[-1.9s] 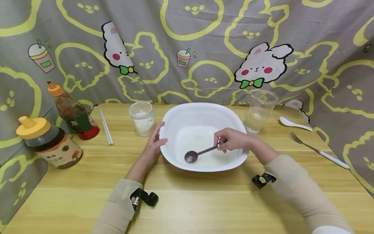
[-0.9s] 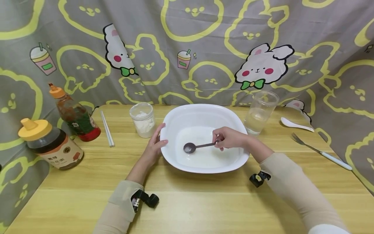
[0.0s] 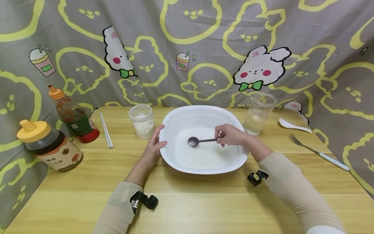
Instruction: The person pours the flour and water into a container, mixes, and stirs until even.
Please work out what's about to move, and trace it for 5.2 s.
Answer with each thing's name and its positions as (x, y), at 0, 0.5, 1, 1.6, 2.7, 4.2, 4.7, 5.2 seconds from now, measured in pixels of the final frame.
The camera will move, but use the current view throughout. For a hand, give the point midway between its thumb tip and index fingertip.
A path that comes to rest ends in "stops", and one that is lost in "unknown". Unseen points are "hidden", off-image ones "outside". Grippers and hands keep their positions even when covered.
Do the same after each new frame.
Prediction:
dark brown long-handled spoon: (206, 140) (220, 146) (207, 136) (221, 139) (210, 157) (218, 138) (201, 151) (224, 140)
right hand: (218, 141) (232, 143) (219, 138) (232, 140) (223, 152) (229, 138) (215, 148) (234, 139)

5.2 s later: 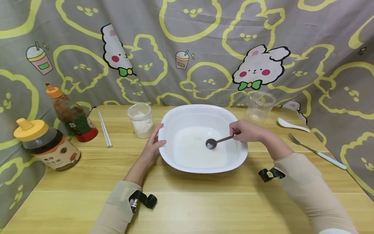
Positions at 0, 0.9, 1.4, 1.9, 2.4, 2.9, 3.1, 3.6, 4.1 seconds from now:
dark brown long-handled spoon: (223, 139) (216, 146) (207, 133) (190, 142) (209, 155) (211, 135) (200, 140) (218, 153) (210, 136)
right hand: (234, 138) (229, 144) (217, 134) (199, 144) (221, 151) (221, 137) (211, 142) (230, 147) (221, 137)

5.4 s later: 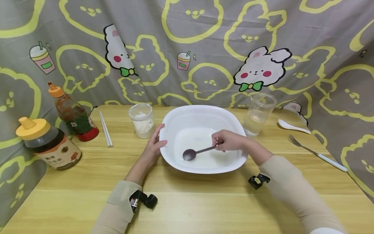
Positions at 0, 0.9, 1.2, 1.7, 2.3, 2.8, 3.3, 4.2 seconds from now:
dark brown long-handled spoon: (203, 150) (201, 141) (208, 156) (234, 146) (222, 130) (202, 146) (229, 140) (214, 143)
right hand: (217, 148) (214, 141) (221, 150) (247, 139) (233, 130) (215, 145) (242, 137) (227, 142)

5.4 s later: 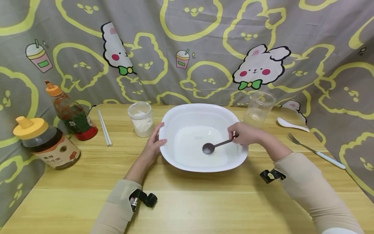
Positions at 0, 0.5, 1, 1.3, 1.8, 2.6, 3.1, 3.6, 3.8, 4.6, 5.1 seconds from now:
dark brown long-handled spoon: (221, 144) (209, 132) (205, 153) (225, 147) (222, 130) (210, 152) (221, 133) (205, 146) (215, 147) (207, 145) (228, 137)
right hand: (234, 141) (220, 134) (218, 148) (238, 142) (233, 131) (224, 148) (233, 133) (219, 144) (228, 143) (220, 144) (238, 136)

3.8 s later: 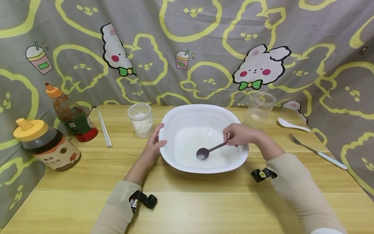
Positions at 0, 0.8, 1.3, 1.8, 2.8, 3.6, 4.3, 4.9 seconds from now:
dark brown long-handled spoon: (215, 148) (207, 146) (228, 138) (201, 143) (210, 135) (227, 139) (200, 143) (224, 140)
right hand: (228, 144) (220, 145) (239, 136) (214, 143) (222, 135) (239, 136) (213, 143) (236, 137)

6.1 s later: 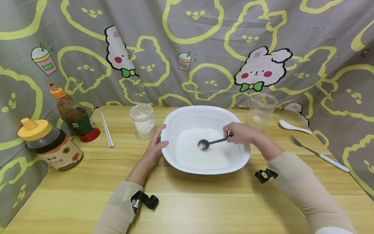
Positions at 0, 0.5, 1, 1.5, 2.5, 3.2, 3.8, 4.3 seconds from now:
dark brown long-handled spoon: (216, 142) (226, 147) (209, 142) (227, 144) (217, 152) (209, 135) (221, 146) (208, 137)
right hand: (229, 141) (239, 142) (222, 142) (239, 141) (229, 148) (219, 137) (233, 143) (219, 139)

